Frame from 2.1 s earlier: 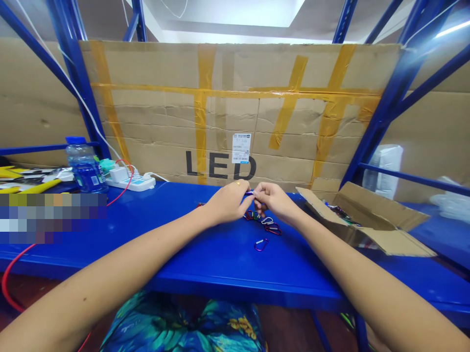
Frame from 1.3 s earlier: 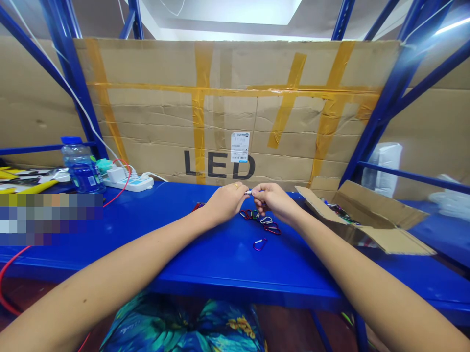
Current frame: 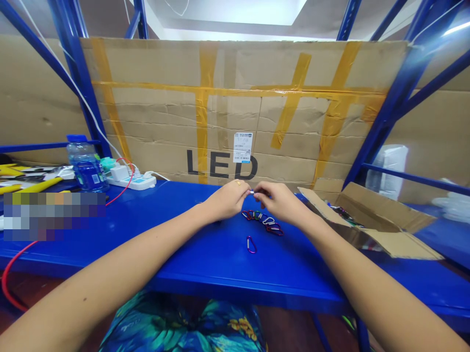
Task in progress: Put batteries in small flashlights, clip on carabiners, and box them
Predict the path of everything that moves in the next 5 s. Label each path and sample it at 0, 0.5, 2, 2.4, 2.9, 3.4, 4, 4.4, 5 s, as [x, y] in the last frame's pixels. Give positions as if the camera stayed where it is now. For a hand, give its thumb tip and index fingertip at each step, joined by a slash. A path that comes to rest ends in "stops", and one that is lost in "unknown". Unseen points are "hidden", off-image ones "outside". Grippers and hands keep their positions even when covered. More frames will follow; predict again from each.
right hand: [257, 194]/[254, 197] [255, 199]/[260, 209] [254, 191]/[262, 201] [253, 195]/[260, 205] [254, 199]/[263, 206] [254, 197]/[266, 204] [254, 196]/[263, 204] [255, 199]/[262, 206] [253, 197]/[260, 204]

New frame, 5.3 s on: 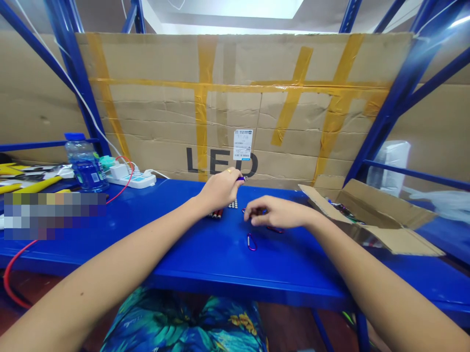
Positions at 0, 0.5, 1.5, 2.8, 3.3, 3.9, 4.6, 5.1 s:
small blue flashlight: [240, 179] [238, 182] [243, 189] [245, 185] [250, 189] [250, 190] [250, 189] [248, 196]
purple carabiner: [251, 242] [244, 242] [256, 193] [262, 195] [262, 202] stops
left hand: [241, 181]/[241, 181] [241, 184]/[241, 186] [249, 191]/[245, 196] [241, 181]/[242, 181] [229, 159]/[247, 175] [227, 159]/[246, 176] [249, 186]/[250, 187] [243, 194]/[250, 195]
right hand: [252, 222]/[247, 223] [255, 240]/[252, 242] [253, 189]/[261, 191] [257, 188]/[256, 191] [251, 193]/[248, 195] [251, 194]/[246, 194] [249, 192]/[253, 199] [259, 205]/[255, 201]

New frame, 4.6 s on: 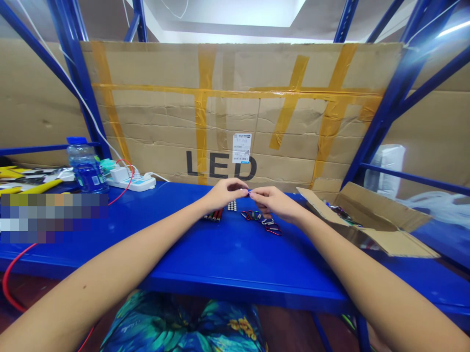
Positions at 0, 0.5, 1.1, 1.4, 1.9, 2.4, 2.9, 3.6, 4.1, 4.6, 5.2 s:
small blue flashlight: [249, 192] [247, 199] [251, 202] [251, 201] [246, 202] [263, 196] [266, 191] [262, 199] [267, 196] [331, 181] [319, 204]
left hand: [248, 189]/[249, 190] [242, 197]/[249, 198] [248, 201]/[247, 202] [243, 205]/[247, 206] [245, 203]/[245, 205] [236, 188]/[230, 193] [225, 197]/[221, 200] [214, 193]/[210, 197] [222, 202]/[217, 204] [229, 197]/[223, 201] [255, 201]/[249, 206]
right hand: [247, 195]/[252, 202] [258, 208]/[254, 204] [252, 205]/[260, 207] [248, 208]/[256, 209] [250, 204]/[255, 209] [257, 196]/[262, 202] [260, 191]/[262, 199] [258, 195]/[257, 204] [261, 194]/[262, 201] [319, 183]/[319, 192] [311, 205]/[317, 214]

